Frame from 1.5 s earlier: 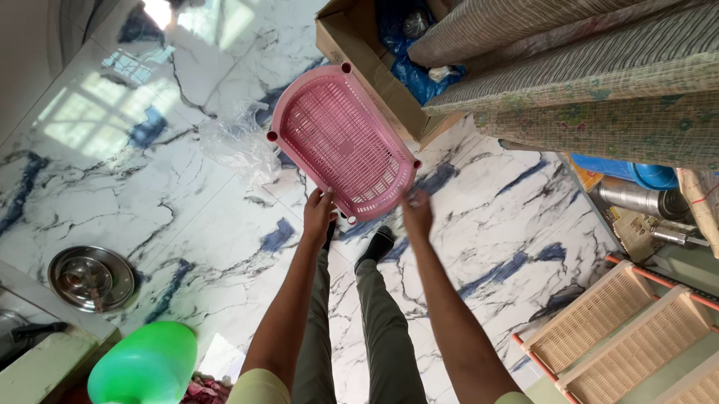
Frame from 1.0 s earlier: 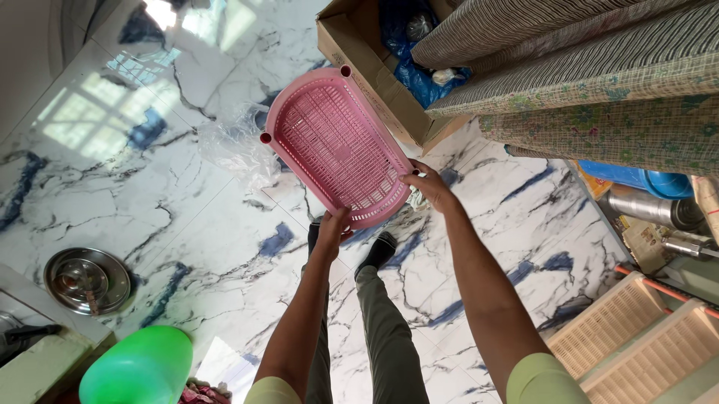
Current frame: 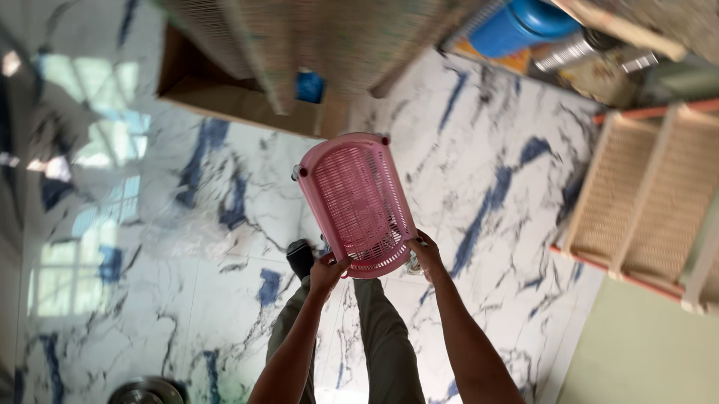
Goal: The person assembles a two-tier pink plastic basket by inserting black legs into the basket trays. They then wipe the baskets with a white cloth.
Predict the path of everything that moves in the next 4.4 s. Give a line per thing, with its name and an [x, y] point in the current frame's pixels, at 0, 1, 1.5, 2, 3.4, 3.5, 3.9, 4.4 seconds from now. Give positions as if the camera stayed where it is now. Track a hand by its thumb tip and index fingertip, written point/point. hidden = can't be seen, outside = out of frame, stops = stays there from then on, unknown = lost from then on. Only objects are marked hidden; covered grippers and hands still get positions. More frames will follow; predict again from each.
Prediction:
pink plastic basket tray: [356, 205] [556, 221] [633, 266] [635, 246] [578, 152] [571, 148] [537, 150] [470, 169]
two-tier pink basket rack: [351, 202] [481, 163] [513, 179] [553, 152] [499, 179] [488, 184] [482, 192] [510, 197]
crumpled white cloth: [413, 261] [496, 283] [555, 304] [570, 288] [554, 246] [550, 241] [510, 246] [449, 242]
black plastic leg: hidden hidden hidden [476, 208] [475, 226] [467, 230] [467, 238] [484, 250]
black plastic leg: hidden [576, 156] [678, 200] [669, 187] [573, 80] [561, 78] [517, 92] [463, 109]
left hand: [348, 260]/[343, 256] [510, 198]/[499, 204] [567, 229]/[563, 220] [588, 206]/[592, 198] [491, 219]/[491, 216] [487, 221]/[487, 219] [481, 185]/[489, 178] [448, 177]/[455, 149]
right hand: [406, 242]/[409, 228] [522, 275]/[517, 273] [583, 306]/[574, 307] [596, 289]/[588, 285] [583, 231]/[584, 233] [577, 226]/[579, 227] [535, 232]/[534, 226] [467, 226]/[462, 220]

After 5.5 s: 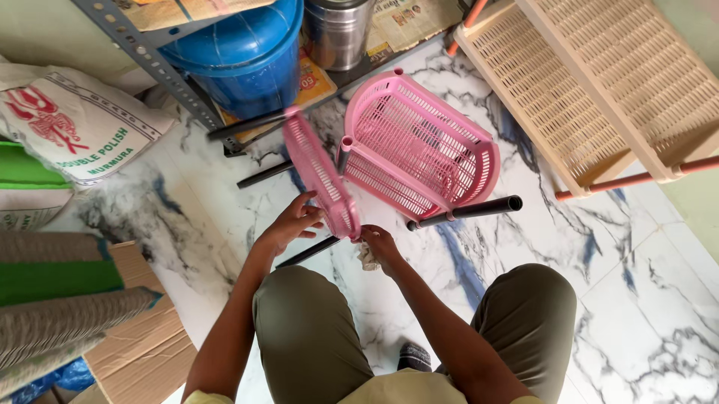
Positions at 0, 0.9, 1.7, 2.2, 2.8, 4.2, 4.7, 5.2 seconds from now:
pink plastic basket tray: [320, 174] [370, 157] [397, 158] [389, 147] [387, 141] [395, 138] stops
two-tier pink basket rack: [421, 148] [481, 152] [533, 139] [528, 126] [519, 126] [537, 113] [514, 172] [531, 224]
crumpled white cloth: [368, 257] [463, 209] [514, 179] [482, 175] [532, 196] [554, 163] [549, 219] [545, 299]
black plastic leg: [486, 209] [533, 228] [590, 186] [602, 153] [600, 145] [609, 150] [572, 203] [596, 279]
black plastic leg: [307, 252] [364, 220] [376, 203] [383, 192] [381, 176] [400, 177] stops
black plastic leg: [265, 174] [301, 150] [333, 126] [344, 104] [344, 94] [351, 97] stops
black plastic leg: [247, 125] [311, 108] [392, 89] [413, 81] [414, 75] stops
left hand: [322, 212]/[316, 194] [386, 167]/[363, 146] [387, 213]/[376, 190] [391, 195]/[392, 187] [385, 183]/[388, 175] [392, 188]/[395, 162] [390, 197]/[390, 169] [364, 174]/[364, 159]
right hand: [363, 230]/[357, 232] [490, 188]/[480, 203] [551, 159]/[533, 167] [508, 152]/[496, 152] [536, 175]/[561, 187] [551, 143]/[563, 144] [555, 199]/[561, 200] [544, 276]/[560, 278]

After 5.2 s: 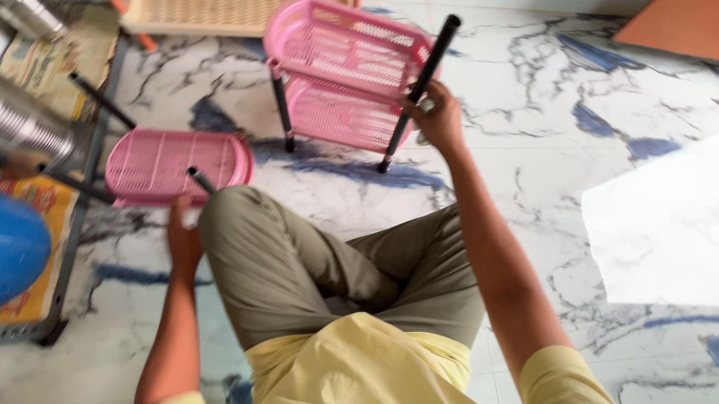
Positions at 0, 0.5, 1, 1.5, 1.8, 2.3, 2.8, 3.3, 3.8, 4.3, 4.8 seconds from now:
pink plastic basket tray: [180, 166] [180, 166] [180, 166] [180, 166] [180, 166] [180, 166] [180, 166] [180, 166] [180, 166] [169, 145] [188, 158]
two-tier pink basket rack: [351, 79] [382, 86] [370, 89] [365, 87] [362, 91] [367, 87] [383, 93] stops
crumpled white cloth: [425, 118] [461, 138] [461, 171] [431, 191] stops
black plastic leg: [435, 58] [492, 80] [479, 73] [478, 76] [487, 69] [516, 64] [393, 134] [291, 209] [284, 167] [275, 156] [275, 156]
black plastic leg: [202, 181] [202, 181] [202, 181] [202, 181] [202, 181] [202, 181] [202, 181] [202, 181] [202, 181] [205, 166] [230, 148]
black plastic leg: [76, 184] [76, 184] [76, 184] [76, 184] [76, 184] [76, 184] [76, 184] [76, 184] [76, 184] [61, 160] [98, 192]
black plastic leg: [102, 100] [102, 100] [102, 100] [102, 100] [102, 100] [102, 100] [102, 100] [102, 100] [102, 100] [90, 71] [82, 100]
left hand: [173, 212]/[152, 199] [290, 132]/[270, 102] [316, 113]/[306, 93] [398, 121]/[395, 85] [413, 111]/[403, 99] [408, 111]/[408, 87] [322, 150]/[317, 129] [204, 181]/[186, 154] [168, 130]/[173, 129] [174, 138]/[182, 134] [214, 165]/[214, 151]
right hand: [404, 103]/[415, 89] [450, 117]/[448, 102] [462, 143]/[472, 140] [472, 89]/[485, 69] [471, 56]/[468, 75] [545, 54]/[522, 40] [401, 139]/[388, 118] [296, 220]/[294, 206] [284, 188]/[285, 166] [205, 182]/[202, 171] [210, 153]/[217, 157]

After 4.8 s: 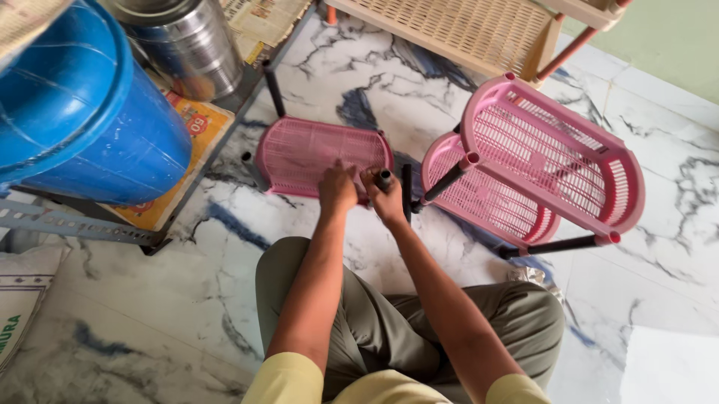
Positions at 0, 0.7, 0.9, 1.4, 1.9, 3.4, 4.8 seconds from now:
pink plastic basket tray: [324, 159] [323, 165] [327, 165] [326, 161] [329, 157] [352, 163] [355, 136]
two-tier pink basket rack: [534, 168] [534, 168] [534, 168] [530, 169] [588, 155] [633, 153] [633, 153]
black plastic leg: [383, 180] [382, 188] [408, 182] [475, 215] [523, 172] [455, 241] [455, 241]
black plastic leg: [256, 172] [261, 186] [262, 172] [262, 172] [262, 172] [282, 163] [464, 164]
black plastic leg: [274, 89] [268, 99] [282, 89] [282, 89] [282, 89] [304, 87] [367, 73]
left hand: [350, 181]/[355, 168] [353, 185]/[353, 167] [357, 178]/[356, 170] [354, 186]/[357, 164] [359, 183]/[361, 159] [293, 163]/[281, 150] [359, 155]/[356, 149]
right hand: [361, 176]/[365, 181] [370, 175]/[371, 172] [383, 166]/[383, 162] [445, 195]/[470, 199] [506, 165]/[517, 164] [347, 224]/[354, 210] [449, 140]/[435, 146]

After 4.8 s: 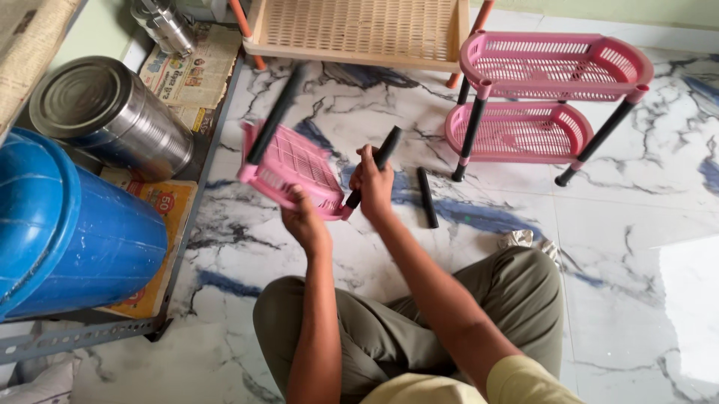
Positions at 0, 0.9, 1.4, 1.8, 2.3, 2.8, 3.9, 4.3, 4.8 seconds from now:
pink plastic basket tray: [292, 171] [264, 178] [276, 173] [287, 176] [273, 164] [277, 175] [287, 158] [290, 155] [298, 155]
black plastic leg: [374, 166] [404, 173] [408, 188] [410, 191] stops
black plastic leg: [276, 114] [228, 122] [246, 132] [312, 140] [321, 193] [331, 206] [371, 191] [391, 200] [389, 208]
left hand: [291, 188]/[291, 182] [256, 195]/[258, 189] [264, 196]/[252, 187] [289, 187]/[288, 181] [281, 189]/[269, 181] [301, 192]/[286, 182] [294, 186]/[284, 179] [313, 186]/[305, 179] [323, 188]/[312, 178]
right hand: [366, 148]/[359, 156] [404, 173]/[402, 169] [391, 211]/[401, 192] [350, 170]/[361, 138] [345, 207]/[349, 189] [338, 226]/[341, 224] [395, 194]/[380, 205] [396, 226]/[406, 210] [404, 228]/[423, 202]

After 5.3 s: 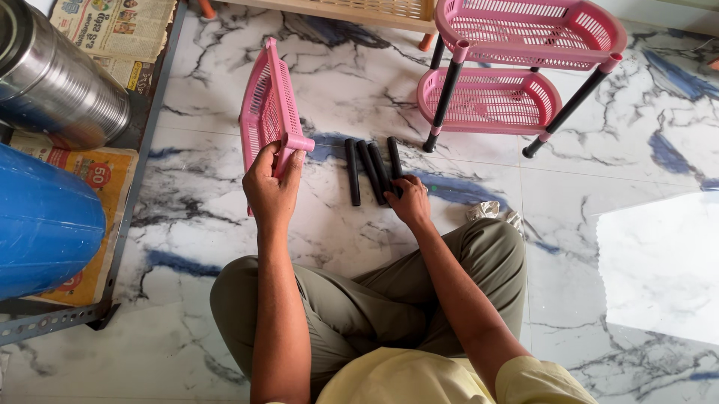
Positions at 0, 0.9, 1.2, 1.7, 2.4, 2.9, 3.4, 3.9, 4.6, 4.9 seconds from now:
pink plastic basket tray: [270, 112] [271, 111] [276, 107] [276, 105] [284, 135] [286, 155] [281, 159] [279, 163] [273, 175] [281, 164]
black plastic leg: [353, 172] [353, 172] [353, 172] [353, 172] [353, 172] [352, 163] [349, 166] [314, 150] [268, 188] [268, 188]
black plastic leg: [380, 171] [394, 189] [380, 185] [380, 185] [375, 186] [370, 169] [364, 166] [334, 150] [274, 218] [275, 205]
black plastic leg: [395, 160] [395, 160] [396, 153] [403, 166] [392, 171] [380, 167] [370, 166] [340, 148] [277, 226] [281, 215]
black plastic leg: [371, 172] [371, 172] [371, 172] [371, 172] [371, 172] [361, 165] [357, 165] [325, 152] [269, 203] [280, 191]
left hand: [299, 150]/[287, 139] [298, 149]/[286, 139] [298, 150]/[284, 138] [298, 148]/[286, 139] [328, 181]/[318, 172] [323, 217]/[313, 201] [332, 201]/[316, 198] [248, 158]/[245, 162] [184, 184]/[200, 196] [192, 187]/[210, 191]
right hand: [386, 195]/[394, 182] [408, 169]/[400, 168] [400, 165]/[404, 150] [415, 178]/[408, 162] [382, 183]/[402, 168] [345, 186]/[379, 154] [350, 194]/[378, 148] [336, 174]/[343, 146] [305, 232]/[303, 210] [313, 229]/[311, 219]

